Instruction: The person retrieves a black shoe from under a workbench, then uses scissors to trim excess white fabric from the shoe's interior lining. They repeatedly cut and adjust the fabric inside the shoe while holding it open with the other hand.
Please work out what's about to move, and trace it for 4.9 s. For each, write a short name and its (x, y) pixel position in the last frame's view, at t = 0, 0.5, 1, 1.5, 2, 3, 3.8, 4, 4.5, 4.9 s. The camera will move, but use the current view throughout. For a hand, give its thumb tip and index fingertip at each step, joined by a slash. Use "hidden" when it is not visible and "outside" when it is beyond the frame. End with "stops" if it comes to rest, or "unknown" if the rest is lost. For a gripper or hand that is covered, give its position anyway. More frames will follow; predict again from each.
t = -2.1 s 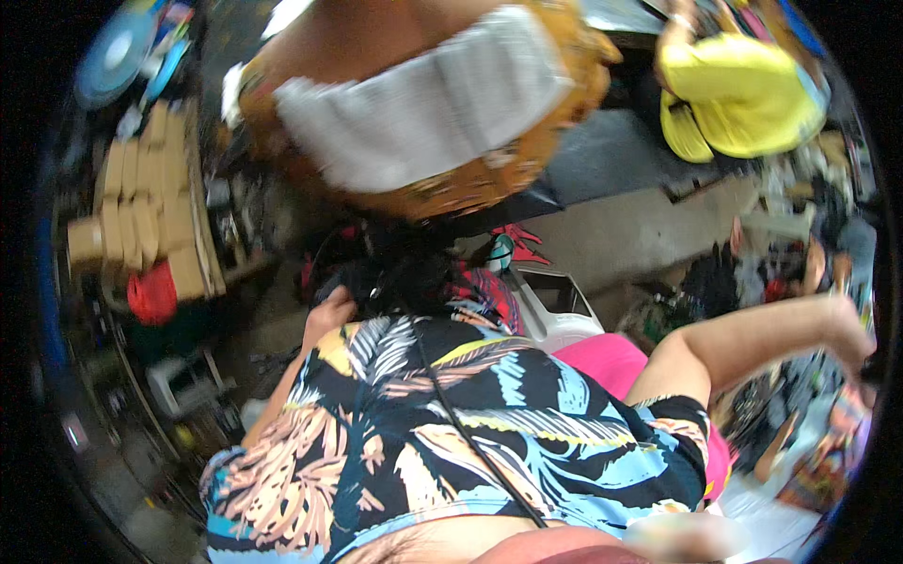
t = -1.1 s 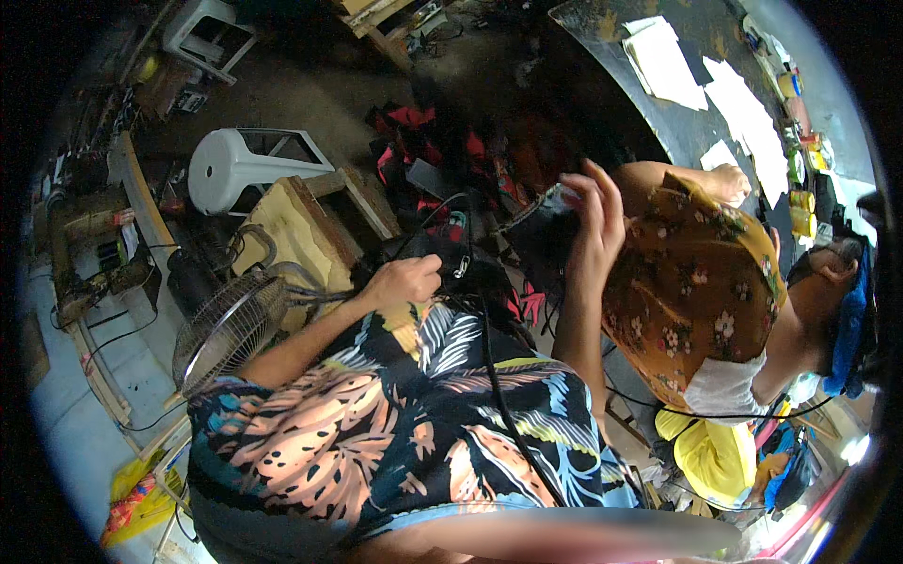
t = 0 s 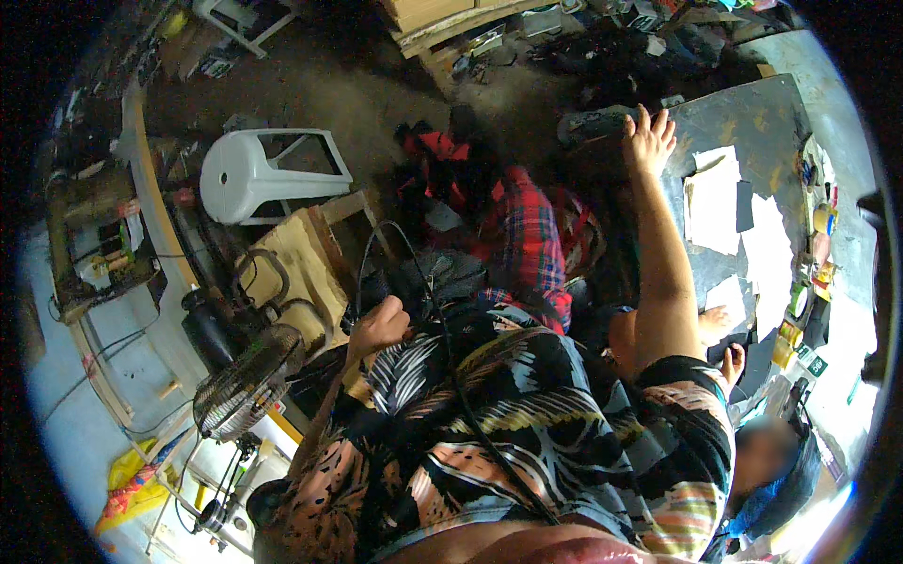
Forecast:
black zippered pouch with cables: (430, 279) (456, 166) (539, 71) (588, 30) outside (723, 29) (759, 57) (763, 53) (781, 79) (790, 91)
left hand: (404, 328)/(397, 328) (418, 207)/(414, 208) (494, 73)/(486, 64) (552, 21)/(552, 9) outside (699, 11)/(707, 5) (746, 40)/(752, 39) (753, 40)/(757, 37) (772, 62)/(777, 63) (780, 73)/(790, 78)
right hand: (625, 115)/(641, 102) (612, 139)/(628, 123) (591, 173)/(603, 152) (693, 126)/(713, 120) (705, 120)/(726, 132) (697, 111)/(717, 121) (686, 134)/(702, 140) (730, 174)/(734, 199) (720, 190)/(723, 213) (730, 191)/(735, 214)

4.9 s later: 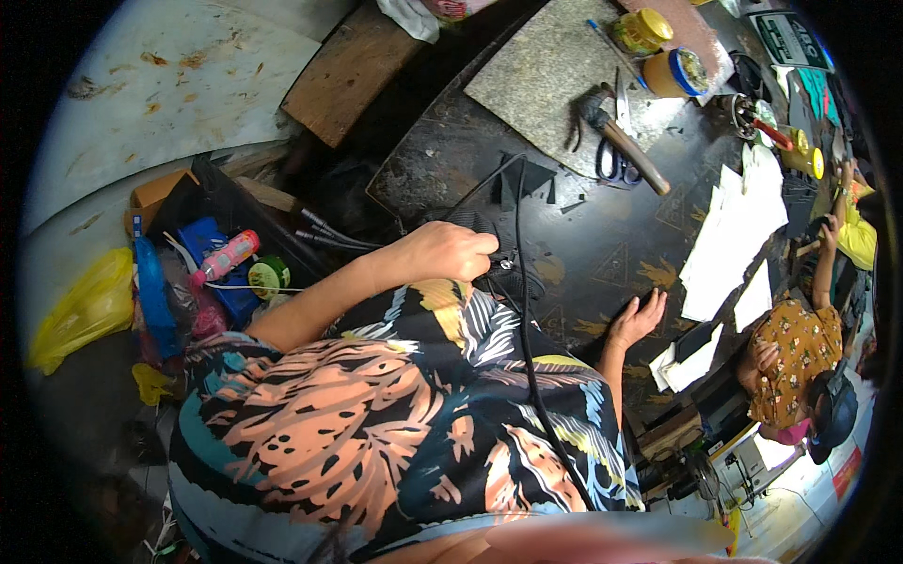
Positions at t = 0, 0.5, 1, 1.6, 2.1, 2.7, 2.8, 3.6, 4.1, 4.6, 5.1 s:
black fabric scrap: (526, 179) (526, 179) (526, 179) (526, 179) (526, 179) (526, 179) (526, 179) (545, 183) (552, 177) (525, 181) (532, 174)
black zippered pouch with cables: (487, 254) (471, 231) (452, 214) (431, 204) (396, 194) (390, 215) (387, 215) (343, 165) (360, 120) (401, 71) (402, 68)
left hand: (461, 284)/(459, 266) (441, 238)/(434, 226) (407, 228)/(408, 212) (370, 213)/(366, 198) (336, 216)/(332, 204) (337, 245)/(334, 240) (336, 246)/(335, 241) (293, 194)/(289, 186) (317, 135)/(308, 126) (361, 81)/(359, 70) (349, 57)/(350, 40)

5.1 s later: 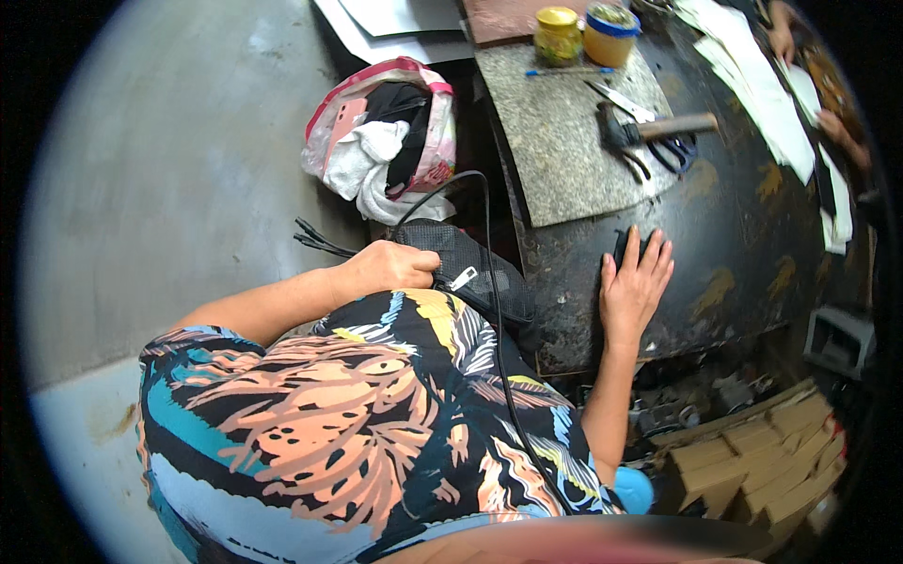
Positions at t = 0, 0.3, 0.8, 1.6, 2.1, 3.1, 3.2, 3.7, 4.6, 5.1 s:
black fabric scrap: (625, 247) (629, 266) hidden hidden hidden hidden hidden hidden hidden hidden
black zippered pouch with cables: (463, 271) (456, 270) (454, 266) (461, 265) (456, 263) (472, 254) (465, 241) (450, 251) (437, 290) (473, 278)
left hand: (417, 298)/(403, 286) (403, 288)/(396, 276) (407, 272)/(406, 260) (421, 265)/(421, 257) (422, 263)/(423, 253) (443, 274)/(447, 265) (444, 270)/(447, 261) (428, 281)/(430, 274) (377, 275)/(378, 263) (414, 266)/(412, 256)
right hand: (609, 255)/(637, 227) (613, 255)/(638, 230) (572, 338)/(573, 327) (507, 333)/(515, 323) (498, 333)/(505, 322) (569, 282)/(598, 262) (571, 281)/(601, 263) (578, 273)/(607, 257) (575, 264)/(606, 248) (536, 274)/(568, 244)

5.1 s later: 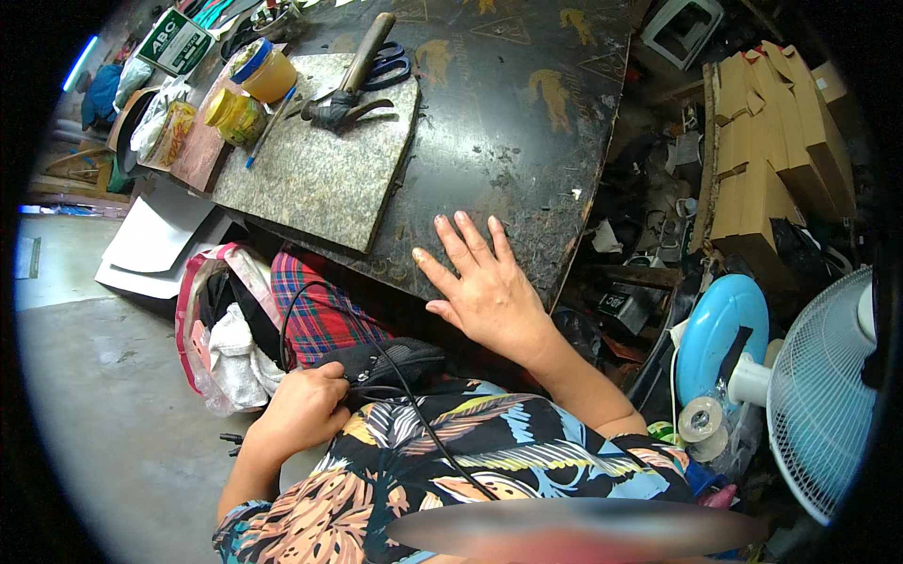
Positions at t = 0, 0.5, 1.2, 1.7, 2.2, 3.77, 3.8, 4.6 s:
black zippered pouch with cables: (395, 367) (379, 381) (368, 375) (372, 370) (366, 369) (366, 372) (367, 372) (334, 389)
left hand: (338, 411)/(329, 404) (325, 420)/(315, 414) (325, 398)/(317, 392) (331, 396)/(319, 385) (335, 397)/(320, 357) (316, 403)/(315, 373) (314, 406)/(314, 376) (302, 418)/(301, 391)
right hand: (433, 304)/(421, 250) (440, 297)/(426, 246) (389, 350)/(374, 330) (403, 330)/(390, 335) (393, 337)/(385, 335) (563, 272)/(576, 261) (565, 268)/(581, 257) (637, 238)/(624, 251)

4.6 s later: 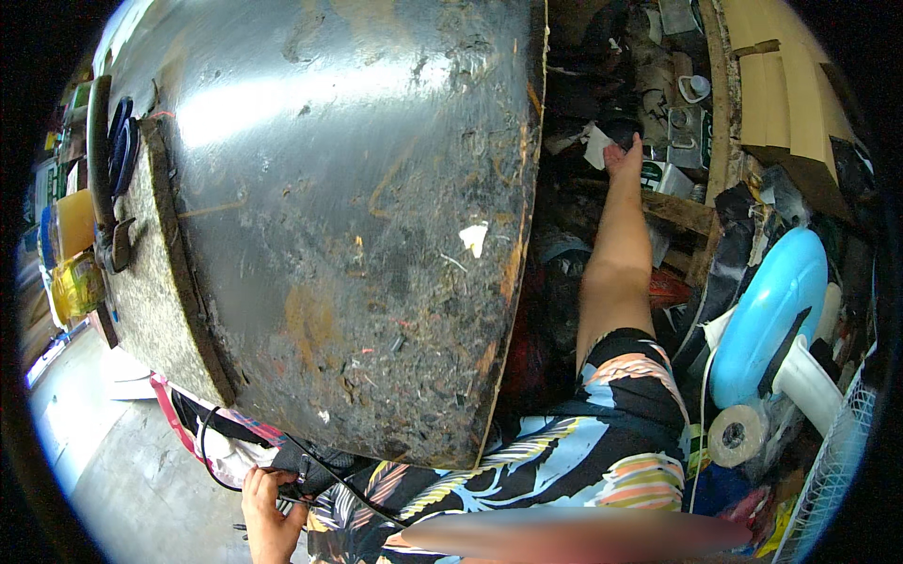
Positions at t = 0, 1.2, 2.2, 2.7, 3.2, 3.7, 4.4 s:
bundle of black shoe uppers with white lining: (590, 99) (589, 105) (589, 114) (590, 125) (594, 116) (604, 117) (609, 125)
black zippered pouch with cables: (313, 462) (312, 477) (320, 472) (322, 472) (328, 473) (326, 465) (328, 458)
right hand: (636, 128)/(622, 143) (617, 128)/(634, 137) (583, 145)/(578, 144) (581, 165)/(593, 169) (556, 147)/(561, 131) (558, 153)/(548, 145) (569, 148)/(580, 133)

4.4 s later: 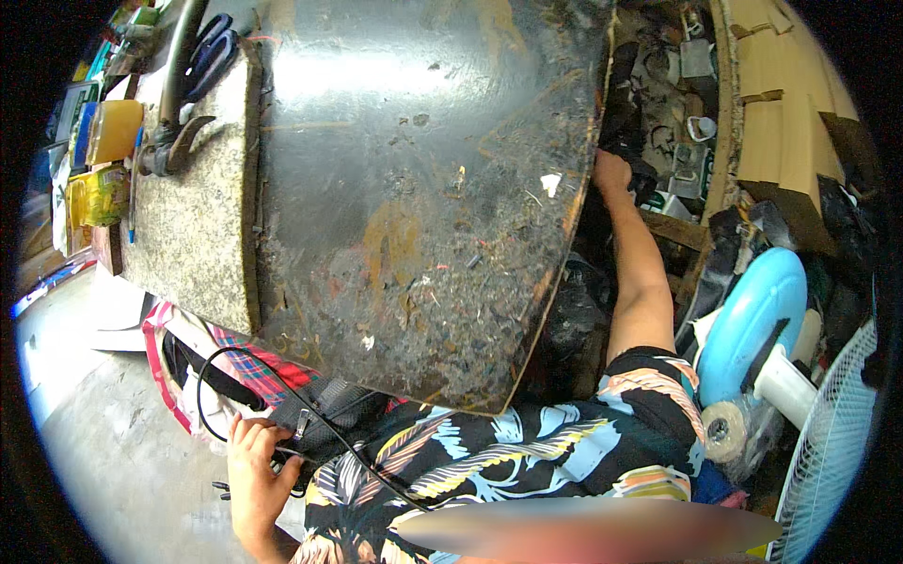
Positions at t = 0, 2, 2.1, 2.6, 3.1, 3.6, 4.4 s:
bundle of black shoe uppers with white lining: (621, 148) hidden outside outside hidden hidden hidden
blue-handled scissors: (206, 63) (206, 63) (206, 63) (206, 63) (206, 63) (206, 63) (203, 41)
black zippered pouch with cables: (327, 416) (346, 389) (343, 388) (320, 402) stops
left hand: (297, 464)/(285, 438) (321, 397)/(300, 384) (321, 396)/(299, 383) (265, 463)/(227, 477) (313, 262)/(126, 175) (319, 197)/(131, 114) (203, 107)/(184, 96)

